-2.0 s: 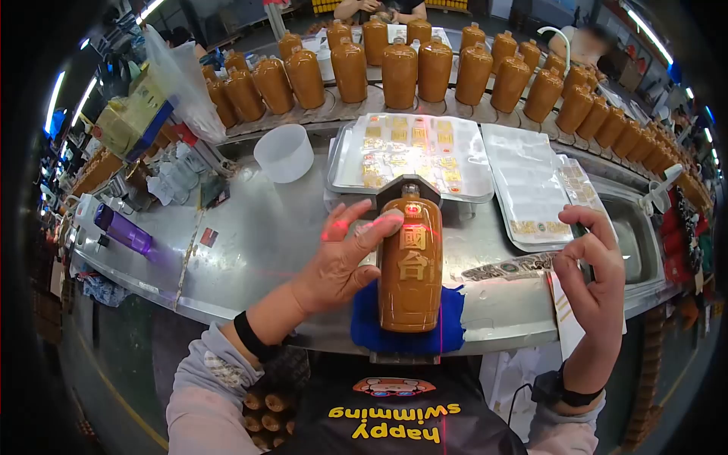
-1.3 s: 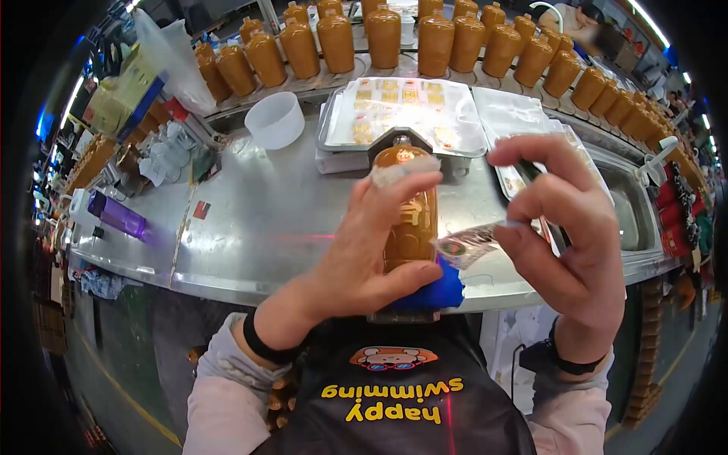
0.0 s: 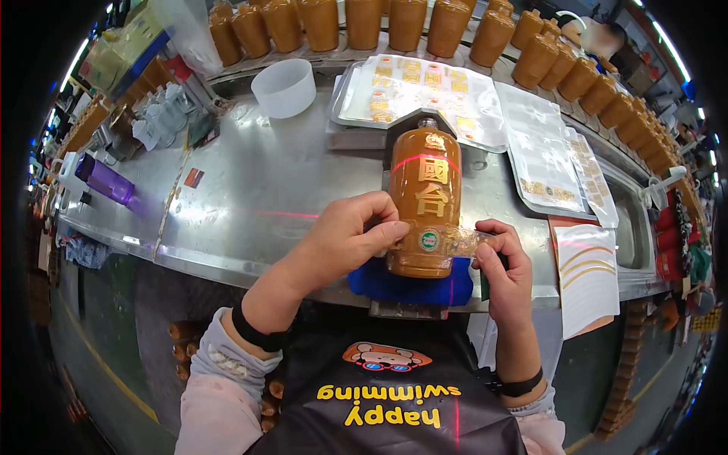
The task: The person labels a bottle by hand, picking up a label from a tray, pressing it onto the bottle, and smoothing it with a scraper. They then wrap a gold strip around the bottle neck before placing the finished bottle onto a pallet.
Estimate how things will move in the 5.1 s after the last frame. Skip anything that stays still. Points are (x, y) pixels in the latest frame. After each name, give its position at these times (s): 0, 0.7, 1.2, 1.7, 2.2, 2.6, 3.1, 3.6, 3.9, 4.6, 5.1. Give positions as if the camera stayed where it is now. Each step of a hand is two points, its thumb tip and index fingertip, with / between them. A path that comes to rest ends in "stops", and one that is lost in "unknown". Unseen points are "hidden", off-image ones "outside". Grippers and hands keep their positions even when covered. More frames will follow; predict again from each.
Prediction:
brown ceramic bottle with gold characters: (424, 201) (424, 201) (424, 201) (424, 201) (424, 201) (407, 190) (406, 191) (387, 180) (384, 178) (376, 175) (366, 172)
gold label strip with green seal: (430, 240) (436, 224) (416, 232) (414, 232) (414, 230) (415, 231) (412, 230) (396, 220) (404, 217) (392, 214) (379, 209)
green plastic scraper: (485, 279) (504, 258) (471, 243) (452, 236) (452, 229) (455, 239) (449, 232) (429, 222) (427, 243) (409, 219) (398, 230)
left hand: (404, 229)/(390, 234) (401, 223)/(389, 219) (378, 218)/(369, 224) (382, 217)/(370, 225) (383, 212)/(366, 221) (381, 215)/(366, 221) (376, 230)/(361, 179) (367, 256)/(344, 173) (359, 248)/(336, 168) (341, 198)/(331, 161) (349, 252)/(326, 190)
right hand: (479, 249)/(478, 254) (498, 228)/(494, 213) (439, 265)/(445, 226) (417, 273)/(428, 224) (441, 240)/(453, 196) (434, 235)/(447, 189) (431, 238)/(445, 187) (403, 232)/(427, 177) (393, 263)/(412, 198) (373, 253)/(384, 203) (367, 250)/(380, 201)

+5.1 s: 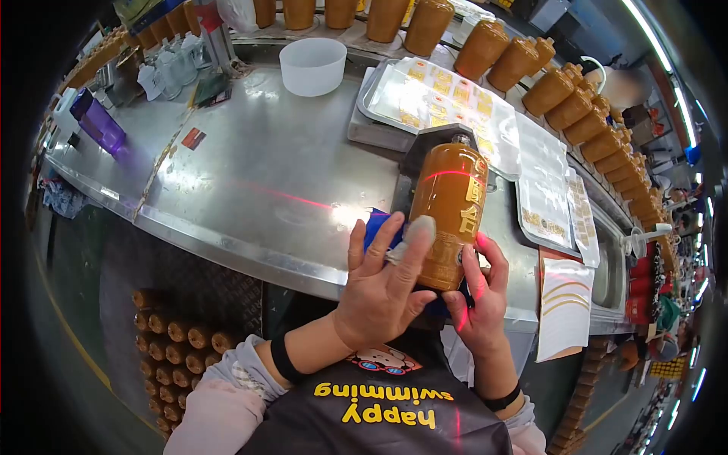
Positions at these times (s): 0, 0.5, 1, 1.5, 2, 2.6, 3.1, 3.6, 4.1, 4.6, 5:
gold label strip with green seal: (454, 253) (426, 244) (438, 248) (446, 249) (438, 245) (428, 239) (420, 237) (434, 241) stops
green plastic scraper: (475, 279) (485, 270) (495, 269) (468, 265) (492, 235) (498, 230) (501, 212) (463, 290) (459, 265) (471, 253) (469, 254)
left hand: (436, 296)/(426, 232) (426, 290)/(415, 212) (429, 291)/(435, 216) (426, 282)/(446, 221) (430, 277)/(478, 257) (420, 276)/(414, 190) (414, 276)/(406, 188) (415, 282)/(406, 187) (420, 252)/(403, 184) (424, 253)/(404, 182) (417, 245)/(404, 180)
right hand: (440, 290)/(462, 248) (441, 295)/(463, 254) (454, 294)/(476, 254) (473, 255)/(472, 242) (478, 253)/(488, 237) (473, 243)/(486, 221) (472, 238)/(479, 216) (463, 294)/(470, 273) (464, 257)/(466, 251) (446, 255)/(476, 211) (437, 262)/(470, 207)

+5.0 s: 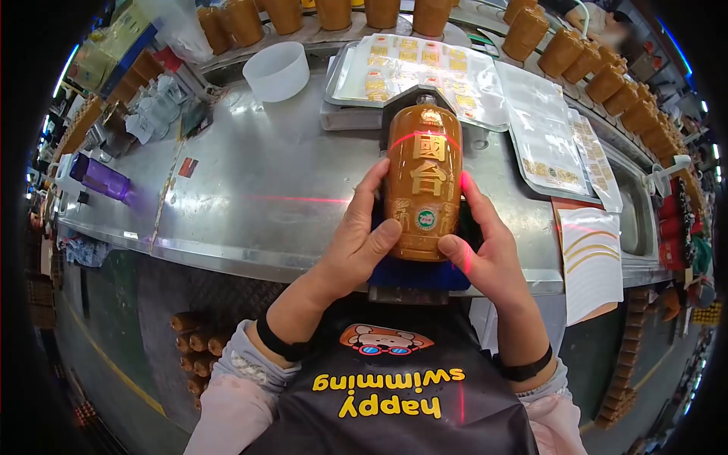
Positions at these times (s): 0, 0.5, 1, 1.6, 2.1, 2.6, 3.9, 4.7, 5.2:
brown ceramic bottle with gold characters: (423, 181) (424, 179) (424, 180) (421, 182) (422, 180) (425, 182) (428, 182) (417, 169) (422, 166)
gold label strip with green seal: (425, 218) (425, 217) (425, 217) (425, 218) (425, 217) (425, 219) (429, 220) (438, 196) (443, 193)
green plastic scraper: (469, 227) (472, 220) (471, 221) (468, 224) (468, 226) (469, 234) (468, 241) (484, 215) (490, 224)
left hand: (406, 229)/(384, 163) (422, 234)/(385, 166) (424, 237)/(382, 166) (398, 226)/(382, 167) (406, 230)/(383, 169) (426, 240)/(385, 171) (430, 221)/(397, 162) (429, 201)/(392, 147) (431, 198)/(394, 143)
right hand: (434, 242)/(462, 176) (450, 232)/(463, 173) (443, 237)/(463, 172) (440, 244)/(460, 175) (439, 243)/(461, 174) (473, 226)/(486, 194) (467, 233)/(472, 212) (488, 217)/(482, 208) (491, 219)/(488, 186)

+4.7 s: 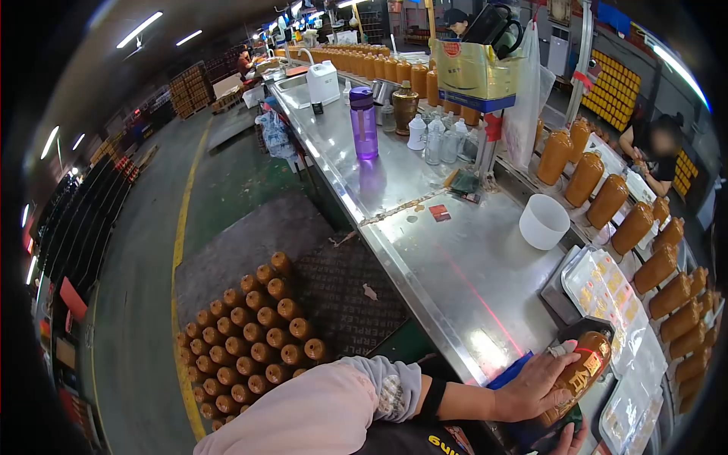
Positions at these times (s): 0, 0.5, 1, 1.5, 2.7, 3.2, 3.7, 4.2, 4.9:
brown ceramic bottle with gold characters: (576, 373) (578, 373) (580, 372) (581, 365) (581, 362) (580, 359) (581, 356) (577, 356) (573, 348)
gold label strip with green seal: (571, 394) (574, 394) (562, 397) (559, 386) (558, 385) (558, 382) (564, 382) (560, 380) (559, 376)
green plastic scraper: (568, 422) (572, 427) (574, 415) (575, 402) (575, 404) (553, 408) (566, 406) stops
left hand: (564, 393)/(576, 352) (566, 392)/(579, 351) (563, 380)/(573, 352) (563, 377)/(572, 340) (564, 376)/(571, 335) (537, 397)/(565, 341) (562, 369)/(567, 331) (560, 357)/(562, 330) (547, 342)/(558, 326)
right hand: (569, 424)/(569, 418) (576, 424)/(589, 406) (558, 415)/(575, 395) (549, 408)/(569, 386) (551, 409)/(572, 387) (548, 418)/(562, 398) (576, 398)/(575, 395) stops

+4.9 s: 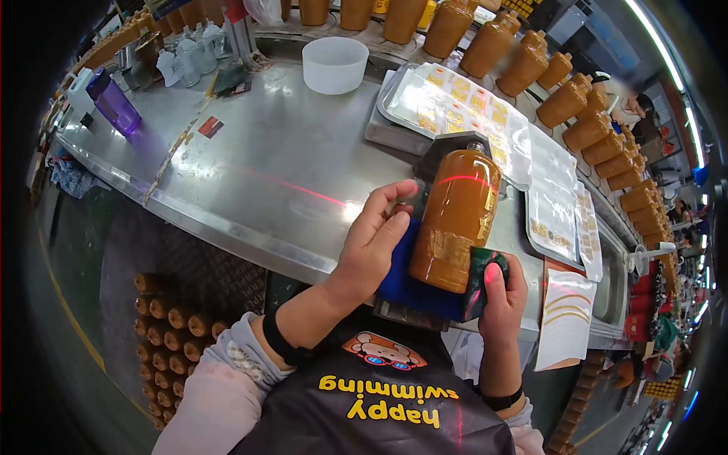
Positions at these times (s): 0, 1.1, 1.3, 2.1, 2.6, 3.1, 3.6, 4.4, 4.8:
brown ceramic bottle with gold characters: (456, 218) (456, 218) (456, 218) (456, 218) (456, 218) (456, 218) (456, 218) (447, 205) (451, 210)
gold label strip with green seal: (453, 250) (453, 250) (453, 250) (449, 240) (445, 242) (441, 241) (439, 238) (444, 248) (448, 247)
green plastic scraper: (481, 279) (484, 266) (486, 263) (482, 262) (477, 274) (473, 272) (473, 272) (469, 269) (473, 275)
left hand: (409, 218)/(415, 188) (428, 212)/(434, 187) (428, 209)/(435, 185) (411, 218)/(407, 213) (400, 210)/(407, 204) (402, 218)/(400, 223) (408, 223)/(406, 205) (424, 281)/(423, 223) (438, 287)/(443, 209)
right hand: (490, 265)/(484, 259) (488, 260)/(478, 259) (489, 260)/(478, 256) (488, 256)/(479, 249) (485, 261)/(478, 252) (481, 256)/(475, 250) (481, 256)/(475, 250) (476, 254)/(470, 249) (482, 260)/(476, 254)

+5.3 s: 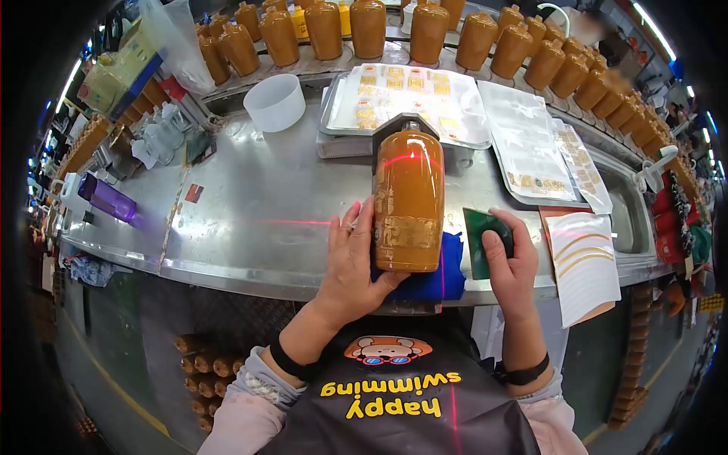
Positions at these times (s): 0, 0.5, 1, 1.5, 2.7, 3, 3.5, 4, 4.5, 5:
green plastic scraper: (483, 240) (477, 246) (471, 241) (429, 296) (468, 231) (456, 244) (436, 244) (455, 194) (440, 232) (430, 240)
left hand: (411, 275)/(369, 200) (410, 271)/(380, 200) (412, 276)/(407, 224) (406, 270)/(371, 197) (418, 267)/(385, 198) (413, 270)/(376, 203) (407, 271)/(367, 197) (409, 272)/(356, 194) (410, 271)/(369, 199) (412, 274)/(368, 197)
right hand: (484, 234)/(488, 216) (484, 232)/(482, 208) (471, 227)/(471, 212) (436, 286)/(427, 264) (464, 219)/(464, 221) (458, 230)/(455, 231) (441, 268)/(447, 248) (440, 227)/(443, 206) (427, 264)/(422, 244) (434, 259)/(431, 237)

